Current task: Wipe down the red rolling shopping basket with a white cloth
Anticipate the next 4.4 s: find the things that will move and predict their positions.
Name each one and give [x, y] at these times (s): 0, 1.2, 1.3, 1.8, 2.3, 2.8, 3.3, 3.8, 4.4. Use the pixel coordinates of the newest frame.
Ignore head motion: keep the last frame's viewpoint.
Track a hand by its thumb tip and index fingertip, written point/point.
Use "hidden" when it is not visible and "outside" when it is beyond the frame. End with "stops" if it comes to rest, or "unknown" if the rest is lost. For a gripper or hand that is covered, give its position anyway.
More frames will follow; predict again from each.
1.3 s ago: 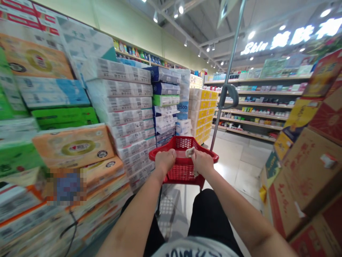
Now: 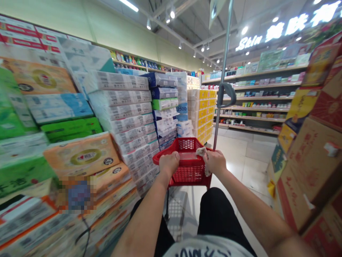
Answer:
red rolling shopping basket: [188, 163] [197, 161] [198, 160] [195, 155] [185, 158] [178, 160] [180, 158] [181, 160] [185, 161]
white cloth: [204, 158] [214, 157] [216, 155] [206, 149] [191, 153] [196, 169] [184, 170] [190, 172] [195, 178]
left hand: [177, 154]/[175, 158] [189, 151]/[186, 147] [192, 152]/[190, 146] [181, 152]/[180, 147] [167, 152]/[168, 148] [199, 161]/[198, 148] [188, 154]/[184, 160] [195, 157]/[191, 162] [198, 161]/[196, 161]
right hand: [205, 155]/[205, 157] [216, 154]/[216, 156] [218, 153]/[217, 154] [209, 149]/[208, 150] [193, 153]/[193, 151] [198, 153]/[194, 145] [192, 155]/[189, 152] [198, 166]/[195, 155] [198, 168]/[199, 157]

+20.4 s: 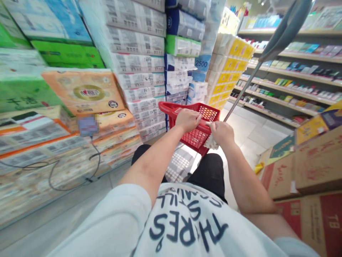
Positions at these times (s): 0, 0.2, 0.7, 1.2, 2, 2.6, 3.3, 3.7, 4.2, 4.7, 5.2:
white cloth: [212, 139] [211, 140] [212, 139] [213, 138] [211, 140] [210, 138] [208, 138] [207, 135] [203, 129] [203, 136] [194, 119]
left hand: [202, 116]/[200, 119] [202, 117]/[199, 120] [202, 117]/[200, 120] [202, 117]/[199, 121] [202, 118]/[199, 122] [201, 117]/[199, 121] [202, 118]/[200, 121] [202, 118]/[200, 121] [202, 118]/[199, 121] [204, 124]/[208, 109] [210, 129]/[217, 121]
right hand: [212, 124]/[212, 131] [219, 128]/[214, 129] [216, 124]/[214, 130] [216, 124]/[216, 132] [215, 126]/[213, 132] [213, 125]/[212, 131] [212, 125]/[210, 129] [211, 126]/[209, 128] [206, 128]/[205, 127] [210, 115]/[212, 106] [215, 124]/[210, 129]

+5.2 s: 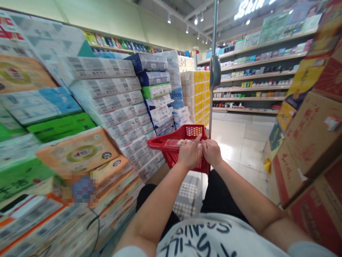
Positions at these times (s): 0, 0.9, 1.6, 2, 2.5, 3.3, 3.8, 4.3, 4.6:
white cloth: [183, 144] [191, 154] [182, 142] [182, 142] [180, 150] [184, 149] [185, 148] [182, 154] [183, 155]
left hand: [200, 148]/[203, 138] [198, 145]/[194, 146] [199, 145]/[196, 147] [199, 151]/[198, 144] [184, 138]/[184, 135] [187, 139]/[187, 139] [191, 133]/[185, 144] [195, 142]/[192, 146] [197, 138]/[190, 146]
right hand: [203, 142]/[201, 147] [198, 144]/[201, 149] [201, 145]/[203, 152] stops

